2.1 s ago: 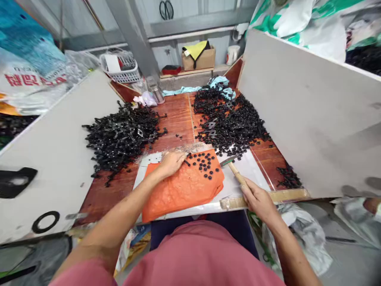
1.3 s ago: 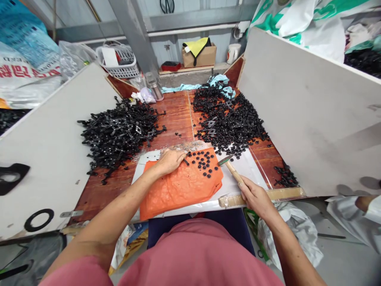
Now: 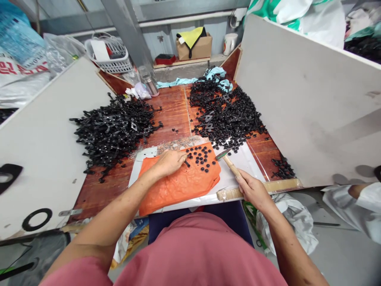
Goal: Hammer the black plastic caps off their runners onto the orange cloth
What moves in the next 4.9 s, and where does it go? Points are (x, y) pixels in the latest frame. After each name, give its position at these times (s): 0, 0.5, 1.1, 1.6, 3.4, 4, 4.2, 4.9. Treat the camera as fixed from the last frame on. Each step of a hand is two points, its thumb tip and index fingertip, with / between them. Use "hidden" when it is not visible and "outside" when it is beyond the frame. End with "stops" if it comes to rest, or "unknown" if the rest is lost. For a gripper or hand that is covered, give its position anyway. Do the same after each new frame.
wooden-handled hammer: (233, 168) (233, 169) (233, 168) (233, 168) (201, 161) (200, 162) (204, 157) (201, 162)
right hand: (237, 176)/(232, 169) (237, 177)/(231, 169) (237, 177)/(231, 169) (236, 177)/(231, 169) (210, 171)/(203, 157) (213, 172)/(206, 158) (212, 172)/(205, 158) (210, 172)/(202, 159)

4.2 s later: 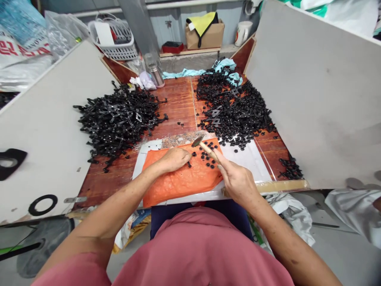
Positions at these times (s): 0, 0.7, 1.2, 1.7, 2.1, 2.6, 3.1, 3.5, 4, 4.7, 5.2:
wooden-handled hammer: (210, 153) (207, 157) (235, 159) (237, 163) (237, 164) (239, 161) (210, 142) (204, 147) (204, 143) (202, 146) (209, 136)
black plastic runner: (188, 161) (186, 157) (184, 143) stops
left hand: (189, 156)/(183, 165) (184, 162)/(190, 162) (184, 143)/(182, 148) (187, 144)/(184, 147) (188, 145)/(184, 148) (188, 145)/(184, 148) (189, 144)/(185, 146) (189, 144)/(185, 146) (189, 145)/(185, 147) (188, 145)/(184, 147) (186, 145)/(183, 150)
right hand: (218, 168)/(211, 154) (216, 168)/(208, 154) (241, 170)/(237, 157) (243, 173)/(239, 161) (243, 173)/(239, 161) (244, 170)/(240, 157) (217, 155)/(212, 140) (213, 156)/(208, 142) (213, 154)/(206, 140) (213, 153)/(206, 139) (216, 148)/(212, 136)

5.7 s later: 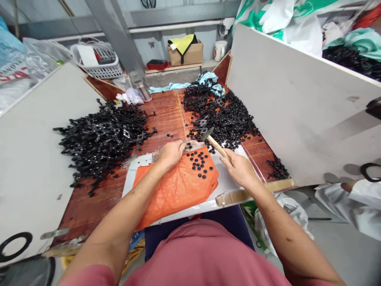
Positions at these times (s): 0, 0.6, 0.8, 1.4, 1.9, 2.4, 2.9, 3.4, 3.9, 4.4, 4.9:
wooden-handled hammer: (220, 149) (230, 161) (230, 161) (224, 153) (202, 147) (212, 136) (200, 160) (203, 168) (232, 171) (221, 162) (214, 166)
black plastic runner: (185, 146) (186, 147) (186, 146) (186, 145) (185, 147) (178, 142) (187, 165) (199, 186) (176, 161) (186, 167) (201, 185)
left hand: (184, 144)/(182, 150) (186, 145)/(184, 150) (185, 145)/(183, 150) (187, 145)/(184, 149) (187, 147)/(184, 150) (180, 143)/(183, 146) (187, 157)/(187, 158) (192, 197)/(200, 180) (178, 153)/(181, 151) (192, 161)/(195, 160) (198, 186)/(202, 181)
right hand: (222, 158)/(219, 153) (233, 170)/(229, 163) (233, 170)/(230, 163) (229, 163)/(225, 152) (210, 155)/(204, 142) (212, 149)/(209, 141) (198, 173)/(198, 170) (199, 184)/(200, 182) (227, 178)/(225, 173) (214, 171)/(213, 168) (202, 175)/(208, 177)

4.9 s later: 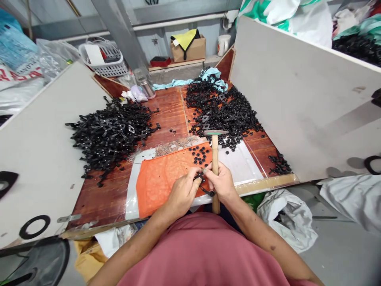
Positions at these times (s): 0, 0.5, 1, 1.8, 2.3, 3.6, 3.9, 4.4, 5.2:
wooden-handled hammer: (215, 159) (236, 163) (236, 164) (211, 149) (199, 149) (235, 161) (235, 162) (236, 162) (238, 163)
black plastic runner: (202, 177) (183, 155) (186, 151) (186, 151) (186, 152) hidden hidden hidden hidden
small black plastic caps: (172, 130) (172, 130) (172, 130) (172, 130) (172, 130) (174, 133) (183, 147) hidden hidden
left hand: (199, 179)/(203, 174) (180, 145)/(182, 149) (184, 144)/(186, 147) (185, 144)/(184, 146) (185, 144)/(184, 145) (173, 134)/(176, 135) (181, 148)/(183, 150) (186, 161)/(189, 162) (187, 162)/(187, 162)
right hand: (203, 168)/(208, 170) (229, 169)/(228, 169) (230, 172)/(230, 171) (218, 159)/(212, 145) (211, 158)/(204, 146) (240, 171)/(235, 161) (239, 171)/(234, 161) unknown

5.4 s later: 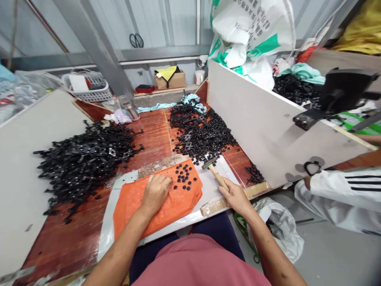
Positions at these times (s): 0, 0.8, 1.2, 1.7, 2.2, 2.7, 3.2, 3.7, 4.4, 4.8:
wooden-handled hammer: (218, 177) (217, 136) (224, 136) (191, 181) (207, 183) (220, 184) (219, 184) (219, 185) (182, 179) (182, 175)
black plastic runner: hidden hidden (215, 149) (177, 179) (158, 201) (161, 195) stops
left hand: (170, 181)/(170, 185) (169, 183)/(170, 187) (165, 179)/(167, 173) (177, 178)/(180, 181) (160, 188)/(155, 201) (164, 182)/(161, 194) (164, 183)/(159, 195) (165, 184)/(161, 196) (167, 183)/(164, 193) (166, 183)/(164, 193)
right hand: (219, 188)/(215, 180) (214, 145)/(214, 144) (213, 147)/(218, 145) (184, 192)/(185, 197) unknown

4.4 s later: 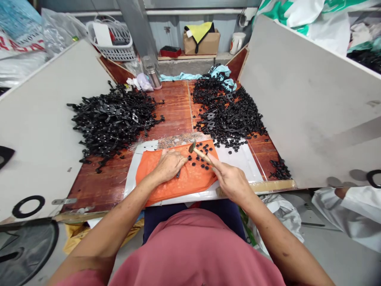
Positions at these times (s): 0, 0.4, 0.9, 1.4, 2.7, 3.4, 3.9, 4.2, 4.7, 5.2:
wooden-handled hammer: (204, 157) (206, 153) (218, 157) (234, 170) (232, 171) (204, 165) (210, 165) (201, 168) (209, 163) (239, 170)
black plastic runner: (179, 170) (180, 169) (181, 165) (183, 170) (184, 175) (183, 175) (185, 172) (190, 173) (193, 177) (181, 165)
left hand: (187, 158)/(182, 167) (186, 158)/(182, 167) (184, 156)/(182, 166) (186, 162)/(181, 173) (189, 166)/(183, 175) (190, 164)/(184, 175) (186, 162)/(185, 173) (188, 163)/(188, 173) (193, 174)/(190, 179) (185, 158)/(181, 164)
right hand: (215, 169)/(207, 154) (215, 168)/(207, 152) (226, 171)/(221, 155) (238, 183)/(236, 169) (238, 183)/(235, 169) (218, 178)/(210, 162) (218, 178)/(211, 165) (199, 183)/(199, 180) (204, 177)/(203, 176) (236, 180)/(234, 174)

